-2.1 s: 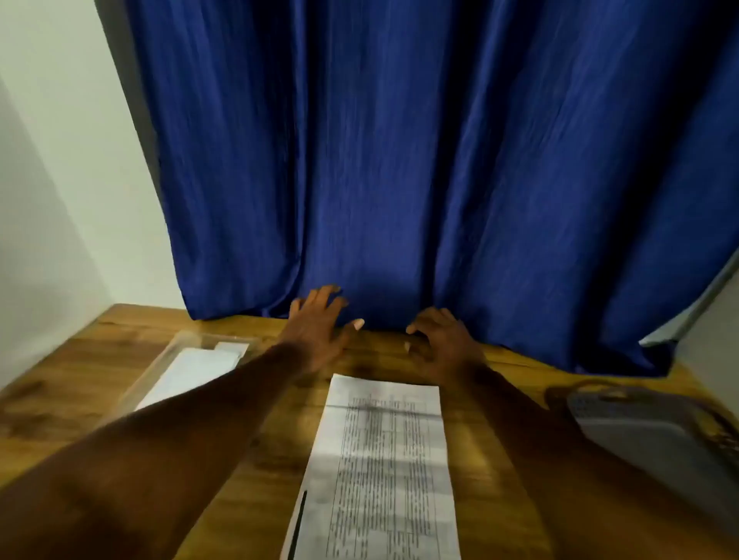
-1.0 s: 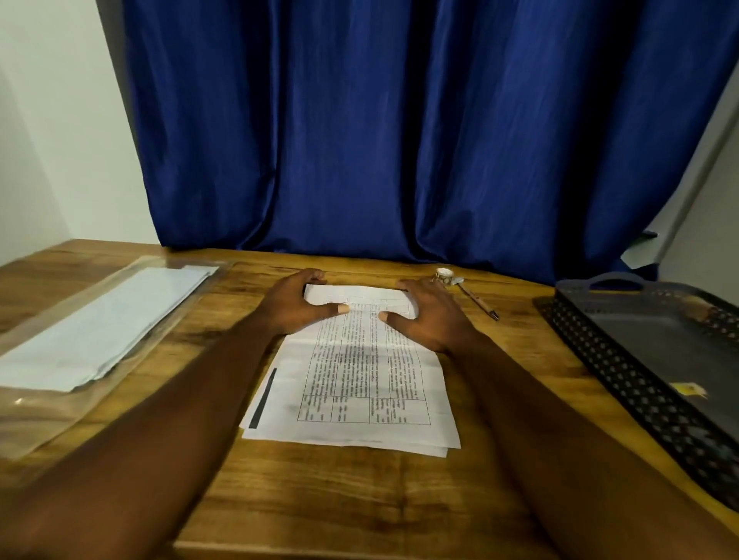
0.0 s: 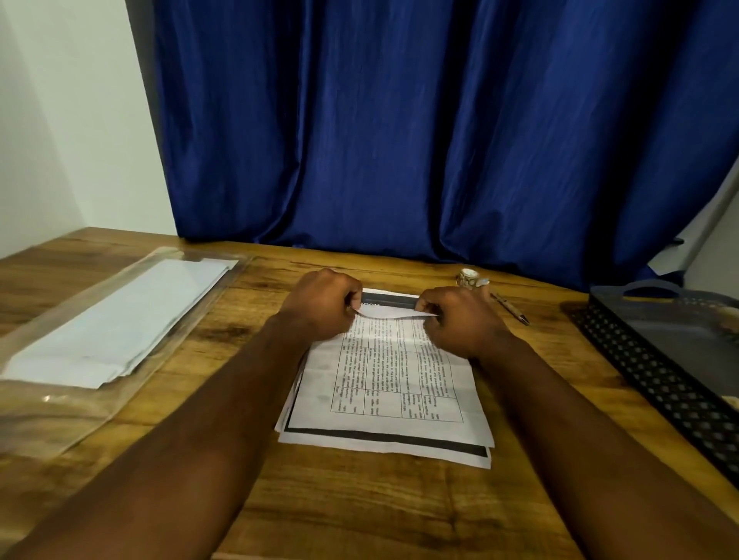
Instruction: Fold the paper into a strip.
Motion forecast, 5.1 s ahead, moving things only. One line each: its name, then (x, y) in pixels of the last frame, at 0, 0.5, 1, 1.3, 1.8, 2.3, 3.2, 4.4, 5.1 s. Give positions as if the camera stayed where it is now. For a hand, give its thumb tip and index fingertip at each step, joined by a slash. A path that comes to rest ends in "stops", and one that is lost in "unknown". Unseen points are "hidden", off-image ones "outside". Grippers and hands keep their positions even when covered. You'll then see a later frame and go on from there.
white printed paper sheet: (390, 360) (384, 370) (390, 361) (391, 361) (394, 363) (392, 352) (403, 337) (402, 327) (406, 322)
left hand: (350, 309)/(357, 308) (361, 310)/(356, 309) (372, 316)/(363, 292) (370, 311)/(365, 282) (381, 316)/(362, 293) (383, 312)/(371, 287) (385, 315)/(372, 308) (376, 309)/(386, 275) (392, 315)/(373, 314)
right hand: (426, 317)/(420, 313) (369, 322)/(369, 297) (408, 318)/(420, 297) (412, 314)/(421, 277) (415, 317)/(419, 283) (414, 318)/(419, 290) (430, 296)/(425, 314) (412, 316)/(431, 271) (431, 308)/(432, 321)

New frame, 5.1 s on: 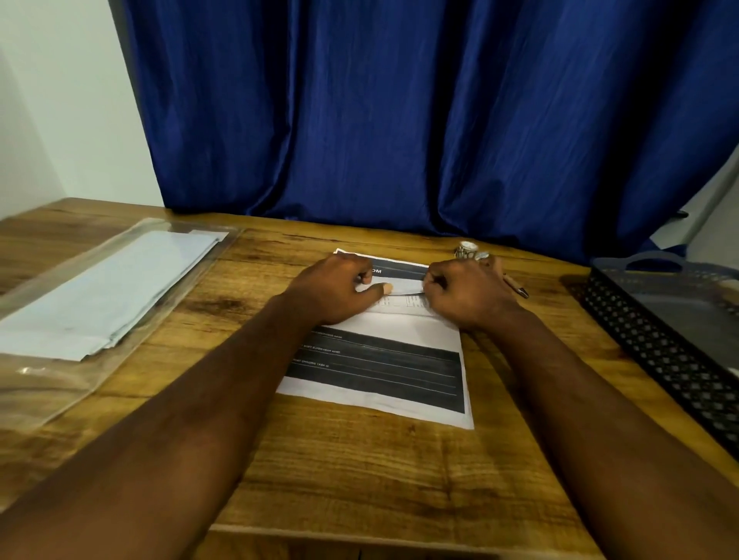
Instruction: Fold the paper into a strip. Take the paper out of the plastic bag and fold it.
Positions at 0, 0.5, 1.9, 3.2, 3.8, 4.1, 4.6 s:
white printed paper sheet: (403, 293) (384, 294) (400, 283) (393, 290) (400, 287) stops
clear plastic bag of envelopes: (111, 293) (111, 293) (111, 293) (111, 293) (111, 293) (105, 285) (192, 282)
left hand: (389, 287)/(369, 287) (375, 289)/(370, 279) (360, 281)/(375, 271) (373, 288)/(371, 276) (247, 293)/(208, 248) (210, 288)/(158, 271) (243, 307)/(230, 281)
right hand: (429, 280)/(430, 294) (390, 290)/(395, 268) (435, 290)/(426, 286) (419, 283)/(425, 268) (290, 290)/(291, 263) (250, 305)/(252, 278) (274, 295)/(269, 268)

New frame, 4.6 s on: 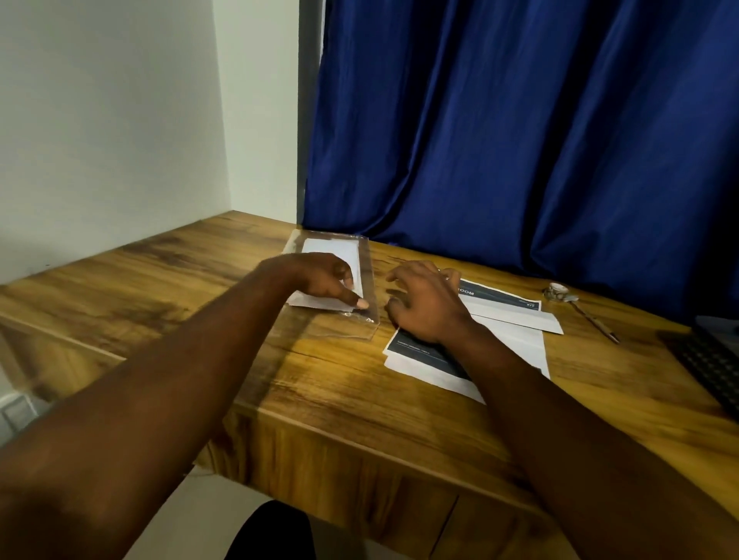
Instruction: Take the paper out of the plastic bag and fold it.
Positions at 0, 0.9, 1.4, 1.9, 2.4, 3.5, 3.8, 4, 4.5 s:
long white envelope: hidden hidden hidden hidden hidden hidden (331, 287) (328, 282) (330, 260)
left hand: (367, 305)/(352, 285) (338, 266)/(349, 262) (328, 257)/(345, 252) (323, 261)/(338, 257) (333, 265)/(346, 260) (319, 287)/(333, 273) (328, 309)/(333, 273) (317, 302)/(326, 271) (314, 306)/(309, 278)
right hand: (389, 299)/(387, 279) (349, 305)/(349, 291) (354, 291)/(354, 287) (339, 298)/(339, 282) (358, 298)/(355, 294) (347, 291)/(345, 286) (353, 289)/(349, 282) (353, 281)/(350, 278) (368, 237)/(361, 238)

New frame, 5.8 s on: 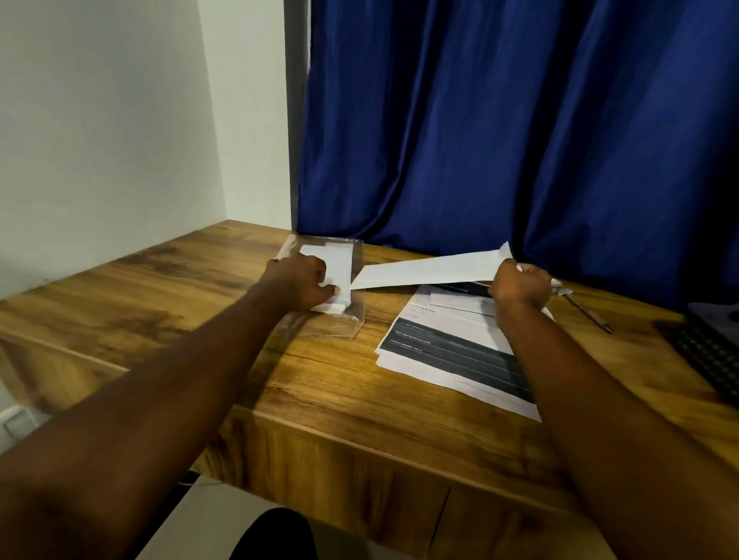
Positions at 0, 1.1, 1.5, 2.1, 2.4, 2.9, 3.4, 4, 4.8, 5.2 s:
white printed paper sheet: (468, 303) (468, 303) (468, 303) (468, 303) (468, 303) (501, 289) (514, 268) (517, 294) (512, 311) (503, 304)
clear plastic bag of envelopes: (326, 281) (343, 263) stops
long white envelope: (433, 269) (406, 277) (408, 274) (418, 278) (408, 276) (397, 277) (393, 292) (391, 298) (398, 303) (388, 302)
left hand: (339, 287)/(322, 281) (475, 305)/(473, 239) (477, 312)/(467, 233) (482, 318)/(476, 236) (466, 310)/(464, 235) (467, 272)/(456, 235) (451, 283)/(447, 270) (446, 267)/(445, 255) (463, 273)/(465, 276) (452, 265)/(445, 278)
right hand: (507, 262)/(508, 268) (484, 281)/(498, 263) (490, 280)/(479, 263) (498, 263)/(488, 263) (496, 281)/(501, 268) (474, 301)/(481, 274) (514, 257)/(519, 253) (513, 281)/(510, 280) (485, 295)/(484, 288) (513, 299)/(506, 284)

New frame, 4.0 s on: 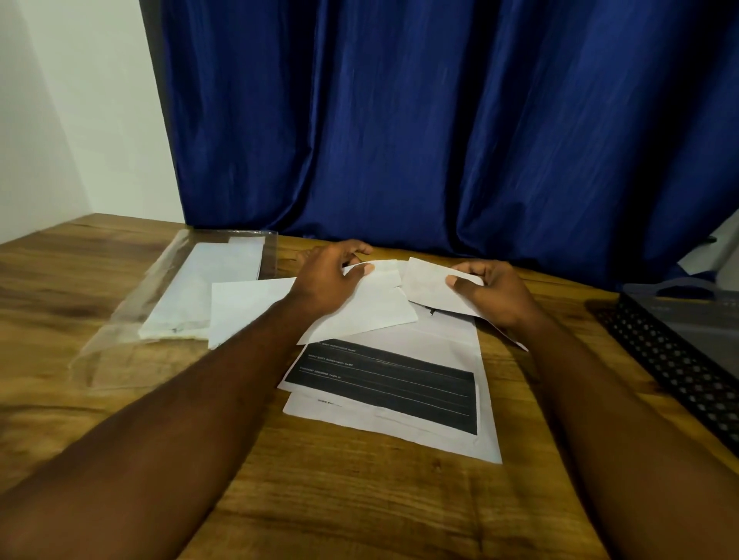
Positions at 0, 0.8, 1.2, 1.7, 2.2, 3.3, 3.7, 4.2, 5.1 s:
white printed paper sheet: (453, 294) (450, 318) (438, 308) (418, 302) (418, 300) (407, 307) hidden hidden hidden
long white envelope: (307, 306) (315, 313) (302, 313) (298, 294) (295, 292) (300, 296) (308, 299) (322, 311) (320, 310)
left hand: (371, 263)/(369, 248) (391, 270)/(394, 272) (377, 261)/(371, 276) (380, 258)/(380, 265) (378, 253)/(378, 255) (381, 251)/(380, 253) (386, 251)/(384, 255) (405, 313)/(406, 300) (403, 307)/(406, 296)
right hand: (447, 274)/(444, 272) (417, 294)/(416, 285) (448, 294)/(440, 278) (424, 287)/(429, 264) (409, 285)/(419, 255) (404, 282)/(422, 256) (421, 268)/(443, 248) (420, 303)/(431, 278) (410, 306)/(424, 273)

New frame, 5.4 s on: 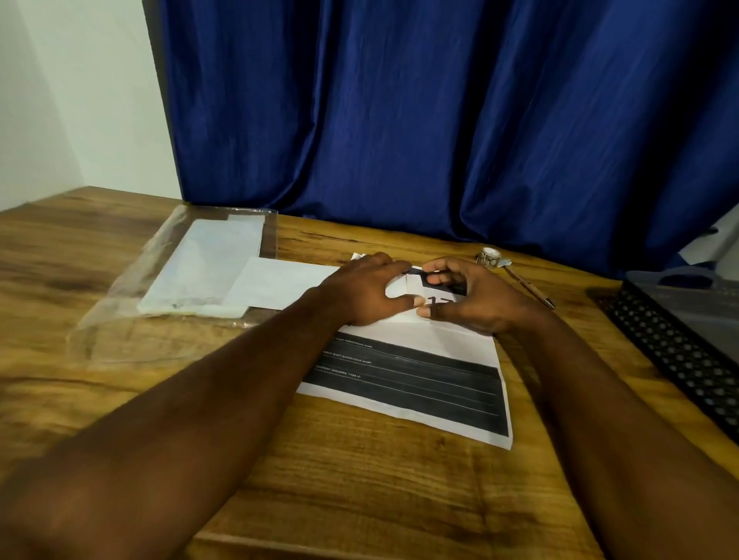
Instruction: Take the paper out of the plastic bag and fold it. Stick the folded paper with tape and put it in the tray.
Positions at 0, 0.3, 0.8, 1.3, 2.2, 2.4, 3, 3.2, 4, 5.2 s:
long white envelope: (323, 289) (316, 287) (321, 266) (355, 246) (365, 300) (365, 299) (361, 299) (362, 299) (360, 298) (351, 293)
small piece of clear tape: (505, 262) (505, 262) (505, 262) (505, 262) (505, 262) (505, 262) (503, 263) (503, 263) (442, 267) (438, 272)
left hand: (420, 296)/(409, 262) (415, 297)/(394, 257) (415, 237)/(417, 225) (398, 251)/(411, 239) (449, 303)/(424, 293) (444, 293)/(423, 282) (438, 293)/(418, 283) (437, 293)/(421, 280) (426, 288)/(429, 260) (425, 271)/(418, 252)
right hand: (417, 311)/(420, 271) (413, 309)/(422, 268) (419, 276)/(417, 273) (455, 267)/(448, 259) (467, 284)/(463, 279) (496, 266)/(502, 254) (500, 271)/(503, 267) (504, 266)/(505, 266) (446, 263)/(440, 261) (432, 274)/(444, 260)

